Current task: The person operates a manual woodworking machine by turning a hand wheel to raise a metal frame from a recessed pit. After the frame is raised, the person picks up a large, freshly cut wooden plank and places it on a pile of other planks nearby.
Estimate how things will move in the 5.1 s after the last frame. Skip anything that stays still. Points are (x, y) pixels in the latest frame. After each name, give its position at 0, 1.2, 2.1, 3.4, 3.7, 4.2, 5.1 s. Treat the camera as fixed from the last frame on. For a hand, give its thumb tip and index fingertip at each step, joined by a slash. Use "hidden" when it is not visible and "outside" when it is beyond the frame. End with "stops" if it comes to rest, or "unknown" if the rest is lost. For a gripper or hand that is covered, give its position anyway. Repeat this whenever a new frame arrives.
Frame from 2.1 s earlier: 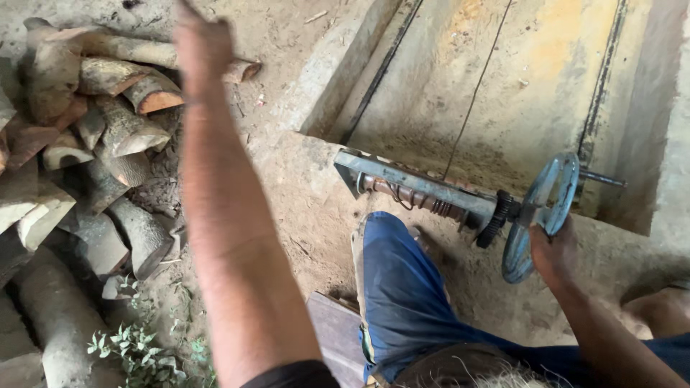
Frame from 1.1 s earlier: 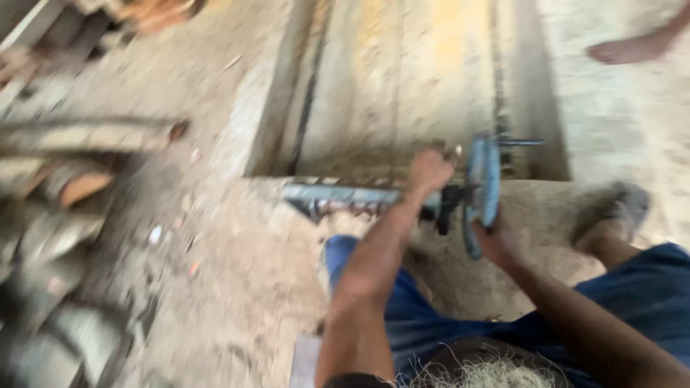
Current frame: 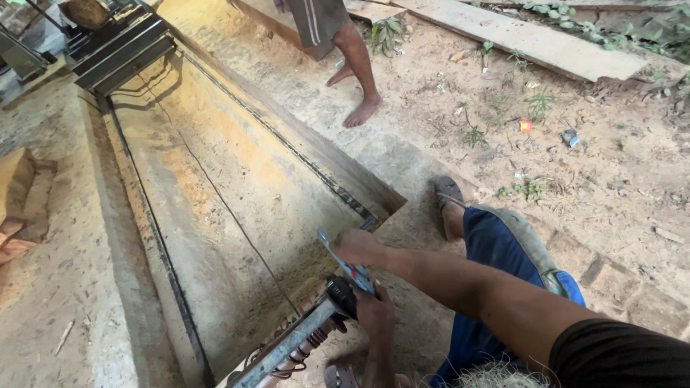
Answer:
blue metal hand wheel: (351, 272) (359, 283) (342, 264) (348, 267) (344, 268) (351, 277) (349, 275)
left hand: (377, 284)/(356, 285) (341, 249)/(339, 254) (362, 266)/(340, 266) (329, 232)/(316, 243) (332, 239)/(317, 246) (347, 256)/(325, 258) (360, 304)/(360, 303)
right hand: (332, 249)/(344, 250) (383, 330)/(365, 295) (332, 230)/(336, 232) (354, 288)/(354, 274) (357, 295)/(357, 273) (387, 290)/(376, 280) (336, 273)/(338, 250)

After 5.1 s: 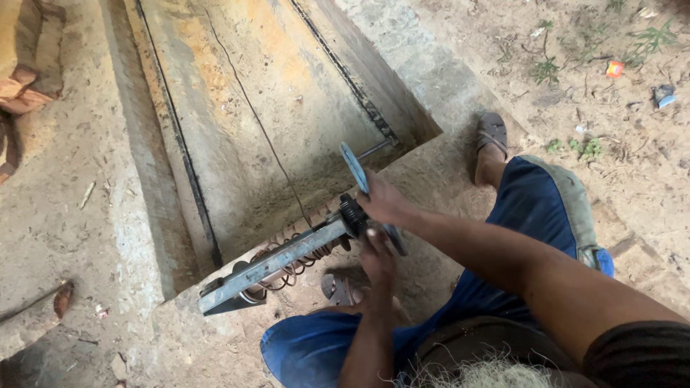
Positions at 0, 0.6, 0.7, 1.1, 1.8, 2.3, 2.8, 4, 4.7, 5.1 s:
left hand: (377, 229)/(376, 227) (358, 151)/(347, 165) (360, 157)/(351, 170) (379, 186)/(364, 192) (411, 249)/(388, 239) (348, 210)/(343, 207) (370, 169)/(355, 177) (345, 170)/(336, 172) (380, 186)/(360, 189) (403, 226)/(383, 224)
right hand: (359, 193)/(365, 169) (395, 257)/(402, 250) (400, 260)/(405, 253) (410, 206)/(411, 208) (346, 176)/(357, 172) (384, 240)/(394, 232) (412, 252)/(411, 240) (388, 249)/(398, 244) (409, 231)/(410, 229) (352, 158)/(361, 151)

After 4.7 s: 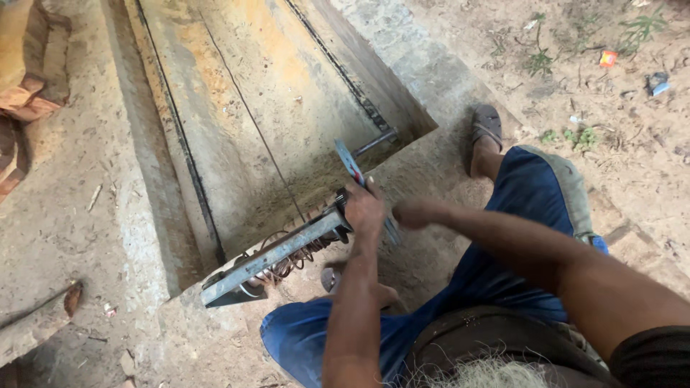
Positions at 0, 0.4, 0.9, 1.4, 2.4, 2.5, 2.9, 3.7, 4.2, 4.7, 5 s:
left hand: (371, 179)/(352, 182) (395, 217)/(376, 215) (403, 231)/(385, 227) (347, 197)/(341, 194) (405, 235)/(392, 233) (407, 236)/(394, 231) (380, 232)/(381, 226) (358, 155)/(354, 173) (384, 195)/(360, 192) (400, 220)/(375, 212) (387, 230)/(369, 221)
right hand: (403, 223)/(404, 221) (343, 152)/(353, 146) (343, 174)/(353, 184) (377, 227)/(377, 214) (334, 156)/(348, 158) (335, 164)/(351, 159) (352, 190)/(362, 178) (377, 229)/(383, 218) (376, 161)/(380, 163) (344, 167)/(353, 173) (356, 191)/(362, 195)

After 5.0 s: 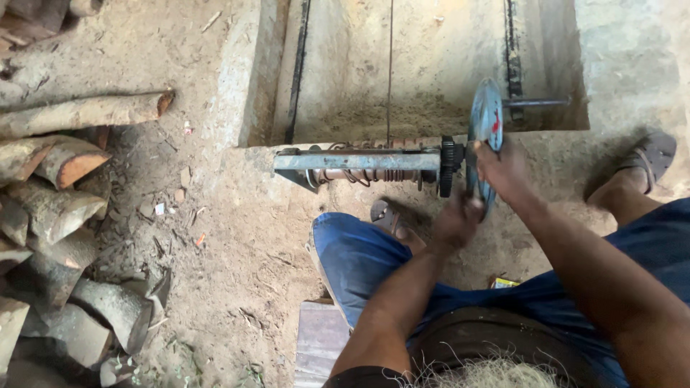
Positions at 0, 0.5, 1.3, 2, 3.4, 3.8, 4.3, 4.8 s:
left hand: (478, 199)/(463, 180) (507, 104)/(480, 111) (504, 176)/(482, 154) (454, 156)/(452, 158) (502, 162)/(479, 144) (486, 192)/(478, 181) (484, 99)/(469, 106) (501, 107)/(476, 107)
right hand: (477, 144)/(479, 151) (473, 199)/(480, 196) (491, 118)/(503, 119) (477, 158)/(487, 152) (471, 99)/(489, 108) (476, 132)/(491, 124) (470, 181)/(482, 166) (490, 177)/(481, 176)

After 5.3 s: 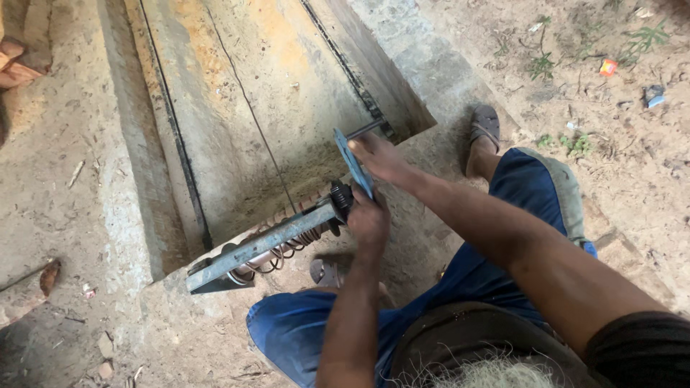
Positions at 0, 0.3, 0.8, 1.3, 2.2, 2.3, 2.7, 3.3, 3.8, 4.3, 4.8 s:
blue metal hand wheel: (358, 175) (366, 185) (365, 184) (365, 184) (362, 181) (364, 184) (365, 187) (380, 186) (367, 182) (356, 180) (367, 183)
left hand: (376, 188)/(355, 182) (394, 218)/(375, 215) (400, 230)/(383, 228) (387, 239)/(382, 230) (337, 140)/(327, 142) (341, 133)/(329, 135) (351, 129)/(331, 135) (358, 129)/(355, 141) (367, 155)/(337, 146) (366, 201)/(356, 184) (340, 157)/(337, 166)
right hand: (350, 144)/(357, 138) (328, 154)/(344, 132) (332, 147)/(351, 137) (350, 187)/(366, 153) (385, 243)/(391, 213) (393, 248)/(391, 217) (401, 240)/(393, 224) (405, 210)/(403, 203) (355, 108)/(361, 117) (356, 155)/(359, 148) (387, 221)/(394, 210)

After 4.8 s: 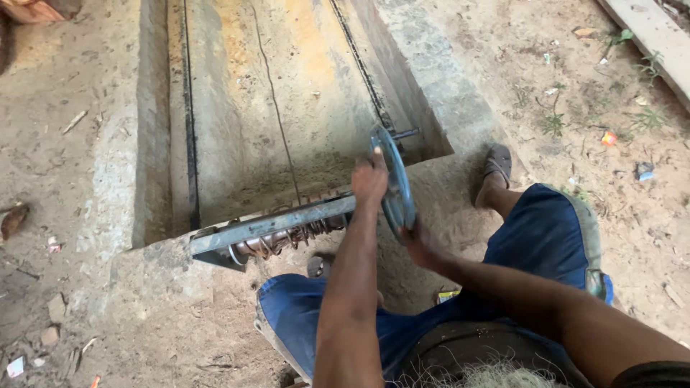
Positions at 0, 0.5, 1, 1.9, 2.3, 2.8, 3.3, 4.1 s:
left hand: (378, 152)/(369, 162) (402, 157)/(387, 163) (417, 194)/(396, 190) (392, 166)/(378, 170) (401, 151)/(376, 152) (417, 229)/(400, 227) (412, 241)/(401, 236) (398, 142)/(376, 151)
right hand: (402, 227)/(410, 219) (408, 233)/(407, 230) (394, 140)/(402, 130) (409, 198)/(417, 189) (413, 239)/(418, 223) (408, 149)/(407, 156) (379, 166)/(386, 164) (396, 241)/(402, 235)

